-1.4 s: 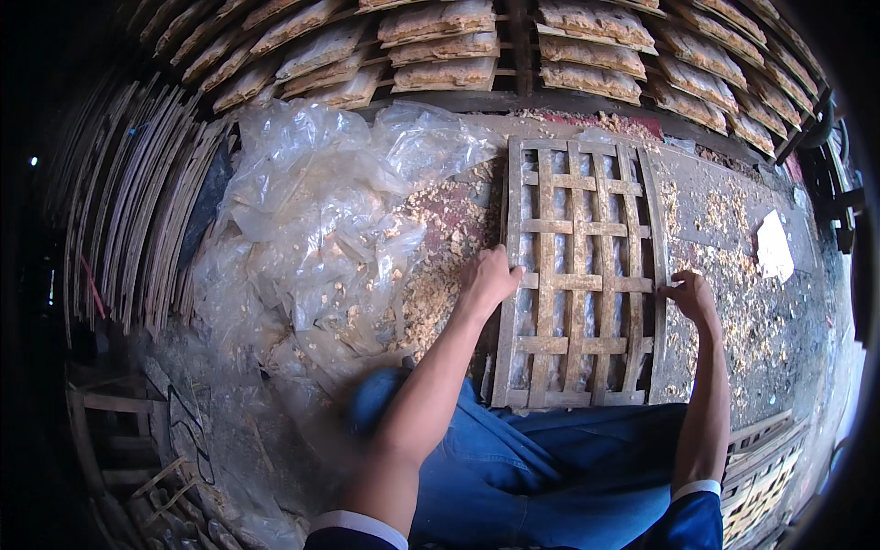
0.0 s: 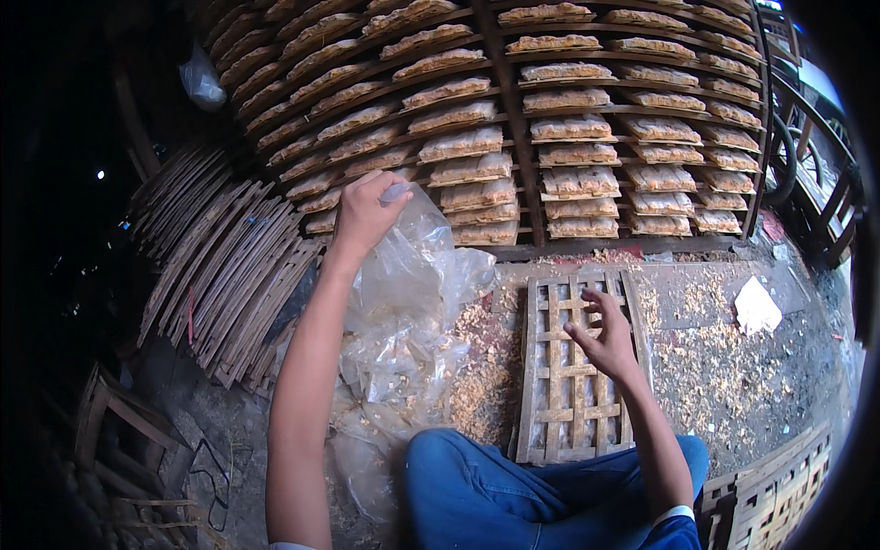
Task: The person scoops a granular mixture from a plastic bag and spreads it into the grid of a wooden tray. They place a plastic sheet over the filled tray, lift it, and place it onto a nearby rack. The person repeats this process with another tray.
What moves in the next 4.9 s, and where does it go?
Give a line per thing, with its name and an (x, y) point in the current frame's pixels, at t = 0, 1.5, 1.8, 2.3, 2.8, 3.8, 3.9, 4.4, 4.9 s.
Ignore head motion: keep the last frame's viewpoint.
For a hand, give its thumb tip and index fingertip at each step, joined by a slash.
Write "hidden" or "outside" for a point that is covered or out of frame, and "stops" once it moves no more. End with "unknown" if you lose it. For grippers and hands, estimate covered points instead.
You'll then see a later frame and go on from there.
clear plastic sheet: (406, 261) (450, 306) (522, 282) (667, 281) (646, 329) (592, 385) (593, 382) (596, 381) (601, 380)
left hand: (407, 198)/(399, 186) (334, 246)/(332, 246) (387, 253)/(386, 254) (563, 360)/(568, 363) (562, 426)/(556, 429) (530, 418)/(520, 418) (529, 418)/(519, 417) (534, 380)/(517, 363) (556, 404)/(555, 375)
right hand: (566, 330)/(583, 293) (575, 286)/(575, 290) (656, 238)/(656, 244) (749, 168)/(742, 157) (622, 228)/(609, 222) (649, 390)/(653, 390) (649, 392)/(653, 393) (649, 348)/(656, 332) (557, 349)/(552, 332)

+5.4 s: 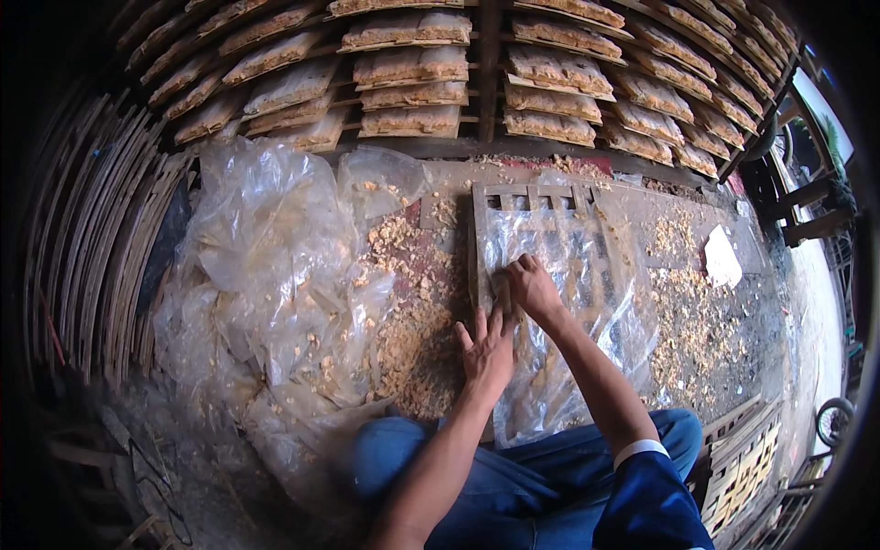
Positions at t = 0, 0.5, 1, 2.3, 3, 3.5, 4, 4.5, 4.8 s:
clear plastic sheet: (567, 319) (569, 321) (564, 313) (563, 312) (554, 304) stops
left hand: (513, 352)/(508, 314) (508, 350)/(502, 315) (565, 418)/(586, 397) (575, 419)/(585, 395) (565, 419)/(571, 395) (569, 424)/(574, 399) stops
right hand: (509, 278)/(503, 273) (656, 254)/(649, 257) (671, 318)/(672, 314) (594, 283)/(596, 254) (611, 253)/(629, 245) (623, 234)/(642, 233) (573, 242)/(575, 213) (576, 238)/(571, 214) (585, 225)/(576, 217)

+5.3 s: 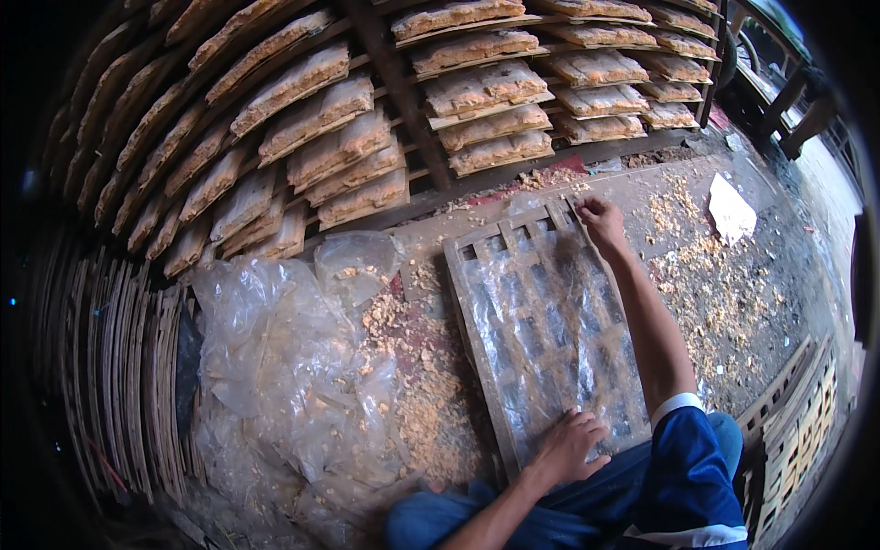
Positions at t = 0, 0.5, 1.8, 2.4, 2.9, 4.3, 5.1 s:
clear plastic sheet: (557, 333) (579, 348) (579, 348) (579, 348) (579, 348) (605, 356) (641, 388)
woven bamboo lattice tray: (797, 433) (797, 433) (797, 433) (800, 438) hidden (747, 245) (761, 249)
left hand: (605, 458)/(605, 431) (499, 368)/(469, 351) (480, 366)/(462, 345) (469, 366)/(445, 343) (465, 362)/(439, 341) (655, 403)/(659, 387) (790, 131)/(746, 87)
right hand: (578, 209)/(577, 207) (714, 260)/(716, 266) (756, 403)/(780, 378) (760, 495)/(774, 481) unknown

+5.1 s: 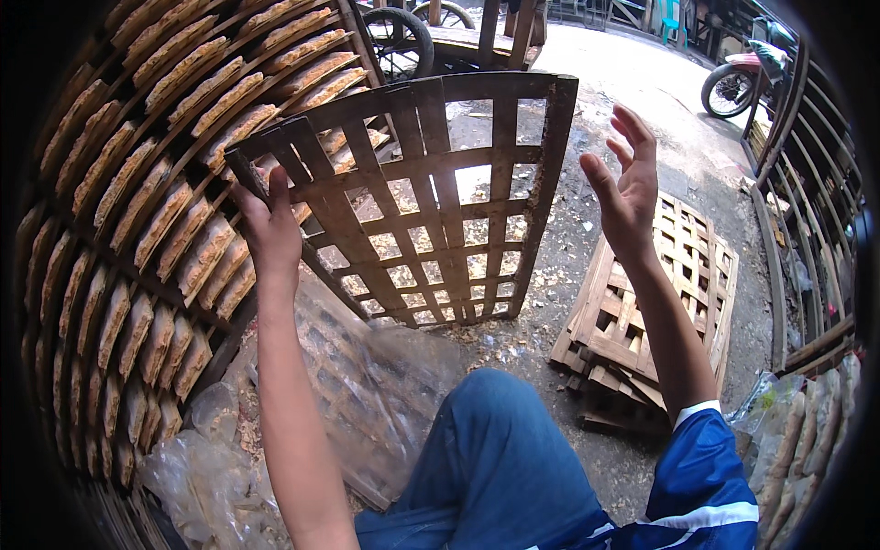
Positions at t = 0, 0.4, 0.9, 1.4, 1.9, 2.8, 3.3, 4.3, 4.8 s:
left hand: (277, 165)/(260, 160) (275, 170)/(251, 168) (285, 159)/(252, 163) (289, 151)/(254, 154) (288, 152)/(250, 157) (290, 154)/(254, 156) (289, 157)/(254, 158) (282, 159)/(248, 162) (280, 166)/(249, 167)
right hand: (580, 158)/(611, 110) (532, 172)/(528, 161) (511, 169)/(527, 170) (529, 190)/(528, 173) (512, 172)/(522, 161) (518, 229)/(524, 211) (517, 217)/(529, 196) (525, 188)/(527, 169) (517, 184)/(532, 154)

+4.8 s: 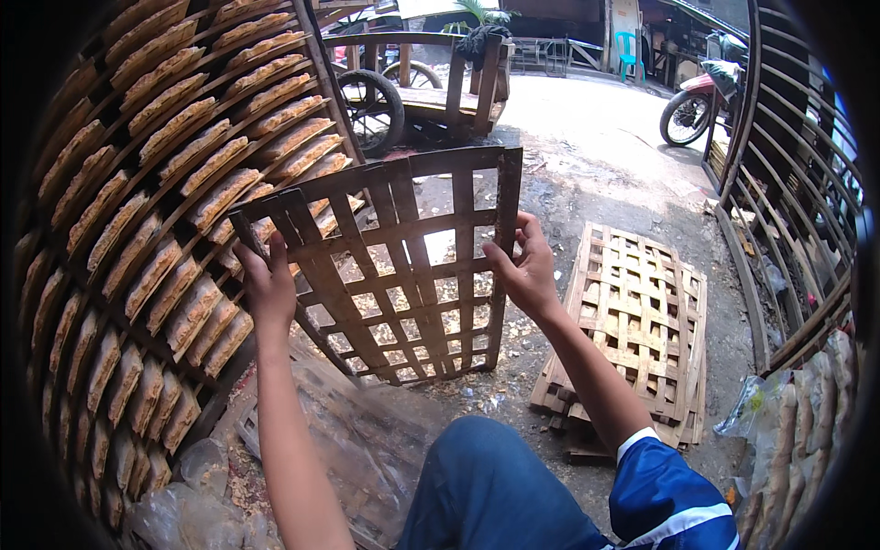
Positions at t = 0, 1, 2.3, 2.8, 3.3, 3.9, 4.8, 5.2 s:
woven bamboo lattice tray: (396, 275) (402, 273) (443, 263) (438, 258) (428, 256) (424, 260) (439, 261) (430, 274)
left hand: (273, 234)/(242, 231) (261, 239)/(224, 242) (322, 191)/(277, 178) (335, 191)/(292, 172) (339, 203)/(277, 183) (325, 207)/(267, 189) (358, 203)/(295, 175) (347, 224)/(266, 201)
right hand: (486, 246)/(499, 217) (489, 219)/(494, 204) (507, 302)/(519, 278) (494, 327)/(502, 319) (492, 316)/(503, 315) (492, 321)/(502, 312) (493, 321)/(502, 317) (501, 311)/(507, 286)

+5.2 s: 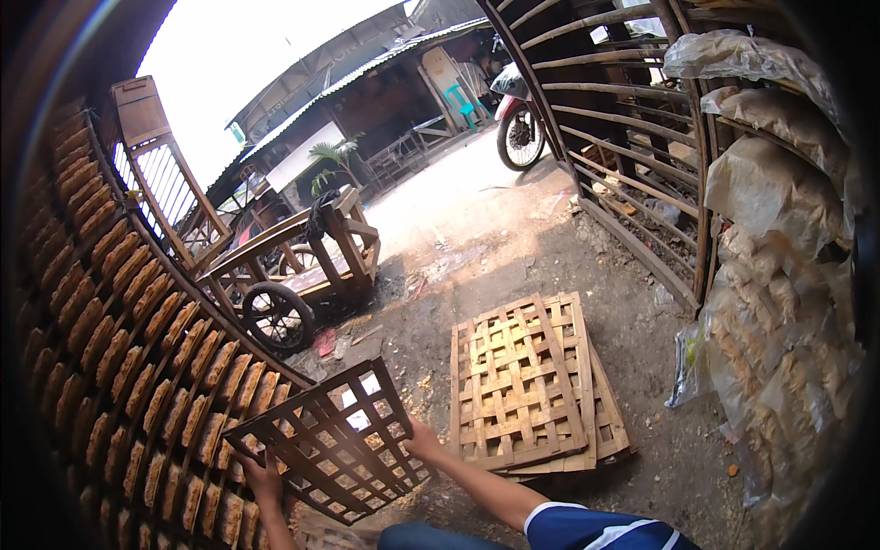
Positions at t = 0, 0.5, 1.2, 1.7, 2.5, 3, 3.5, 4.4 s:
right hand: (406, 439)/(401, 421) (416, 454)/(415, 444) (412, 452)/(418, 444) (411, 448)/(420, 445) (429, 457)/(427, 450) (419, 452)/(419, 438) (407, 438)/(411, 429) (398, 443)/(399, 436)

